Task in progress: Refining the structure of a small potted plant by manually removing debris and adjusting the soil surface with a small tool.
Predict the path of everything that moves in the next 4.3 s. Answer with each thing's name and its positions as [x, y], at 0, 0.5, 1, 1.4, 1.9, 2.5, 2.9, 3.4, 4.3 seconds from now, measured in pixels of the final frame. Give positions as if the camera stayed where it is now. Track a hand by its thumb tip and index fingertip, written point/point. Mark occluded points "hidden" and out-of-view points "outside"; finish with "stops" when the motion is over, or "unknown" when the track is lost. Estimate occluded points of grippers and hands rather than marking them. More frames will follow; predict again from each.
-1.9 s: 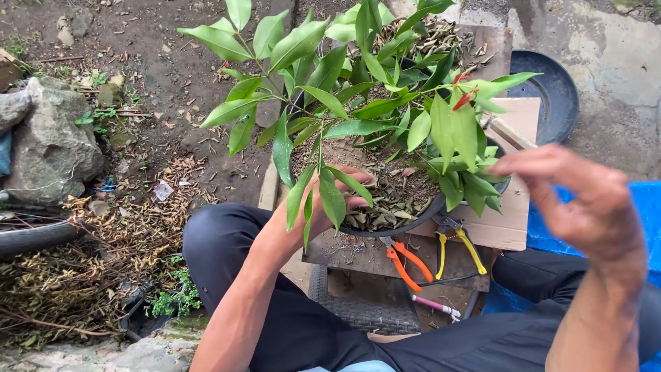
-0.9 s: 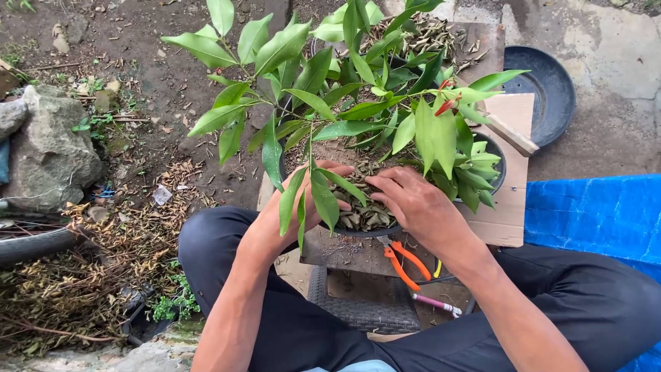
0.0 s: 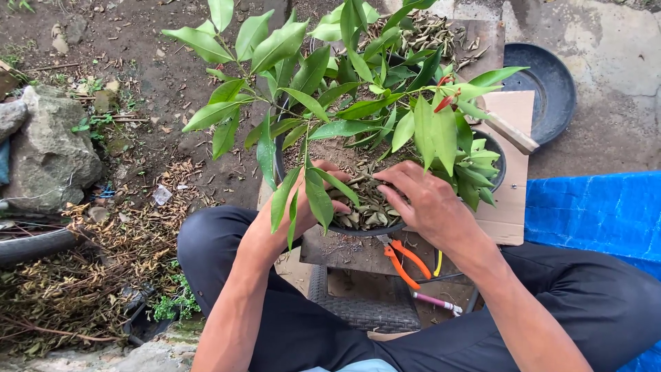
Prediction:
left hand: [347, 222]/[346, 188] [364, 232]/[364, 182] [350, 201]/[357, 175] [356, 217]/[361, 177] [351, 197]/[353, 180] [349, 193]/[355, 178] [347, 192]/[355, 180] stops
right hand: [380, 192]/[376, 178] [374, 201]/[373, 184] [377, 197]/[375, 178] [379, 215]/[376, 181] [382, 203]/[380, 178] [372, 207]/[369, 201] [382, 198]/[384, 188] [389, 195]/[386, 183] [400, 188]/[393, 185]

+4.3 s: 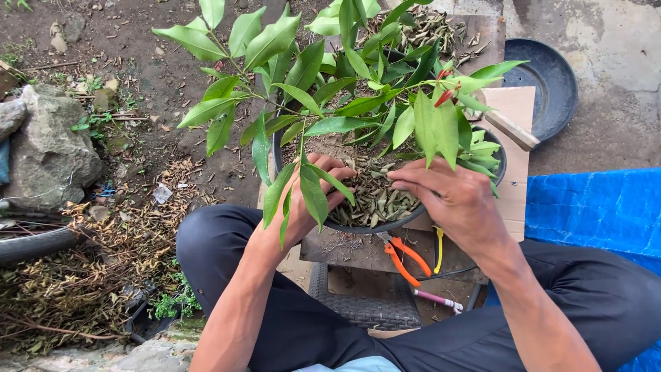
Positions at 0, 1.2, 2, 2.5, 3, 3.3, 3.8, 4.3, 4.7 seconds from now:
pile of dry leaf debris: [372, 197] [376, 198] [376, 198] [376, 198] [369, 195] [358, 196] [358, 200] [363, 196] [364, 195]
left hand: [347, 190]/[352, 180] [339, 188]/[344, 171] [331, 182]/[339, 169] [326, 197]/[357, 191] [358, 208]/[358, 172] [347, 219]/[344, 181] [329, 211]/[327, 176] [347, 223]/[350, 177] [358, 209]/[352, 161]
right hand: [399, 185]/[391, 181] [527, 143]/[513, 132] [520, 150]/[513, 147] [527, 115]/[527, 100] [370, 204]/[369, 157] [368, 195]/[352, 175] [366, 199]/[360, 181] [377, 214]/[373, 183] [379, 185]/[370, 157]

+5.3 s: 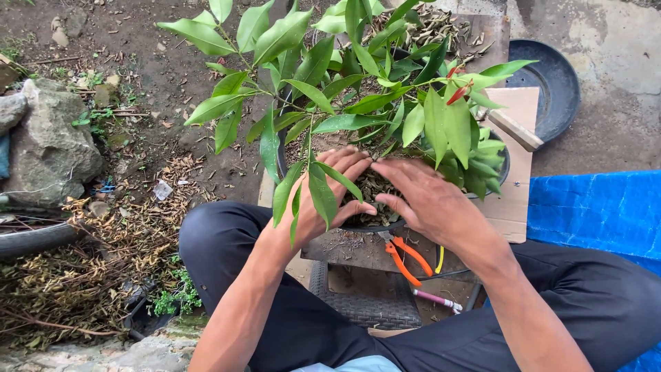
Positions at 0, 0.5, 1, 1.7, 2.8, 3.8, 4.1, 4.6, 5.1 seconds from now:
pile of dry leaf debris: [373, 194] [375, 197] [372, 196] [371, 196] [371, 192] [368, 193] [371, 193] [379, 191] [393, 192]
left hand: [374, 215]/[370, 163] [358, 214]/[353, 171] [354, 222]/[353, 173] [362, 220]/[369, 179] [352, 212]/[359, 171] [354, 206]/[354, 187] [356, 205]/[352, 191] [363, 215]/[364, 174] [372, 216]/[372, 181]
right hand: [376, 192]/[372, 165] [384, 205]/[384, 175] [384, 213]/[380, 176] [381, 211]/[373, 179] [383, 200]/[369, 165] [378, 198]/[377, 176] [384, 193]/[382, 175] [392, 189]/[388, 176] [434, 179]/[435, 169]

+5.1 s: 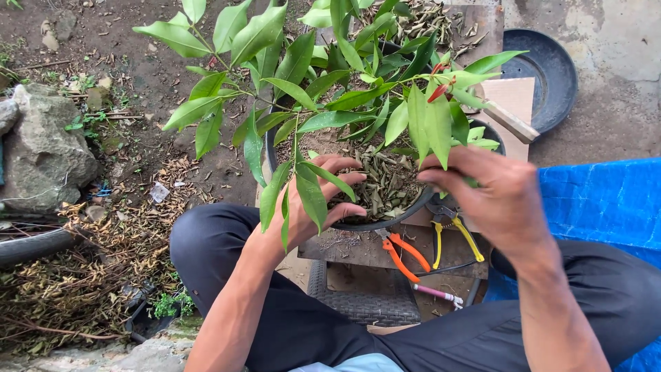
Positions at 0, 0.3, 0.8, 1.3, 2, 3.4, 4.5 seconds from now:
pile of dry leaf debris: [384, 190] [384, 189] [384, 189] [371, 189] [364, 194] [357, 197] [366, 188]
left hand: [364, 215]/[363, 180] [366, 209]/[364, 165] [358, 197]/[355, 160] [366, 212]/[362, 162] [352, 205]/[350, 169] [350, 199]/[352, 161] [341, 215]/[345, 177]
right hand: [424, 176]/[425, 166] [517, 133]/[513, 127] [473, 176]/[462, 166] [393, 178]/[361, 144] [367, 195]/[365, 167] [363, 195]/[358, 179] [380, 205]/[381, 172]

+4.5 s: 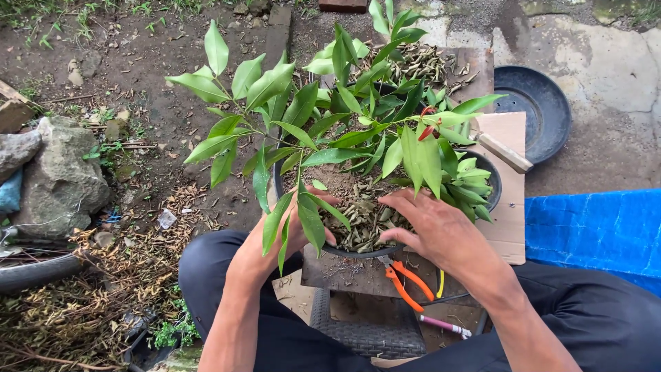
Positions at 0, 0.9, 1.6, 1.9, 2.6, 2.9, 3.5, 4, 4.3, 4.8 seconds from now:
pile of dry leaf debris: [366, 217] [364, 222] [356, 228] [365, 224] [377, 222] [381, 220] [381, 220] [381, 220] [366, 223] [363, 224]
left hand: [342, 242]/[346, 207] [356, 248]/[358, 206] [347, 223]/[356, 211] [351, 229]/[355, 207] [364, 237]/[364, 216] [366, 233]/[365, 203] [358, 226]/[365, 207] [366, 233]/[356, 178] [367, 243]/[364, 186] [354, 249]/[354, 204]
right hand: [380, 233]/[380, 202] [372, 239]/[369, 212] [366, 229]/[361, 214] [376, 222]/[373, 205] [401, 214]/[393, 204] [467, 194]/[467, 174] [498, 179]/[496, 162] [398, 219]/[373, 189] [388, 214]/[356, 182] [370, 239]/[370, 208]

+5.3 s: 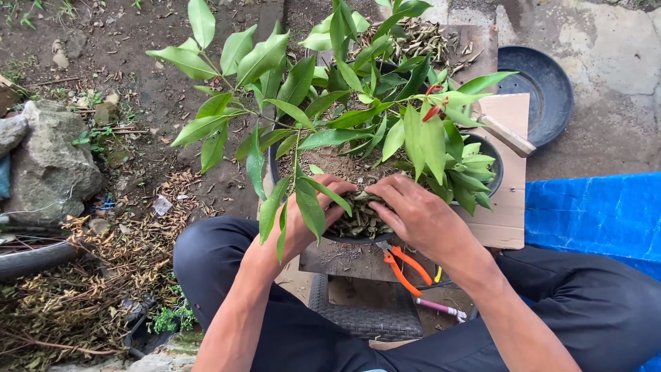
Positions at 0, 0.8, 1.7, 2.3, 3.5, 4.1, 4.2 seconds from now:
pile of dry leaf debris: [359, 214] [358, 212] [365, 210] [363, 214] [362, 209] [370, 209] [373, 209]
left hand: [348, 211]/[353, 190] [347, 220]/[353, 184] [354, 220]/[359, 185] [358, 218]/[364, 187] [351, 220]/[356, 194] [356, 216]/[360, 196] [361, 226]/[362, 193]
right hand: [372, 211]/[368, 191] [366, 213]/[357, 189] [372, 212]/[371, 187] [368, 212]/[362, 184] [373, 211]/[368, 197] [384, 205]/[376, 199] [391, 202]/[380, 197]

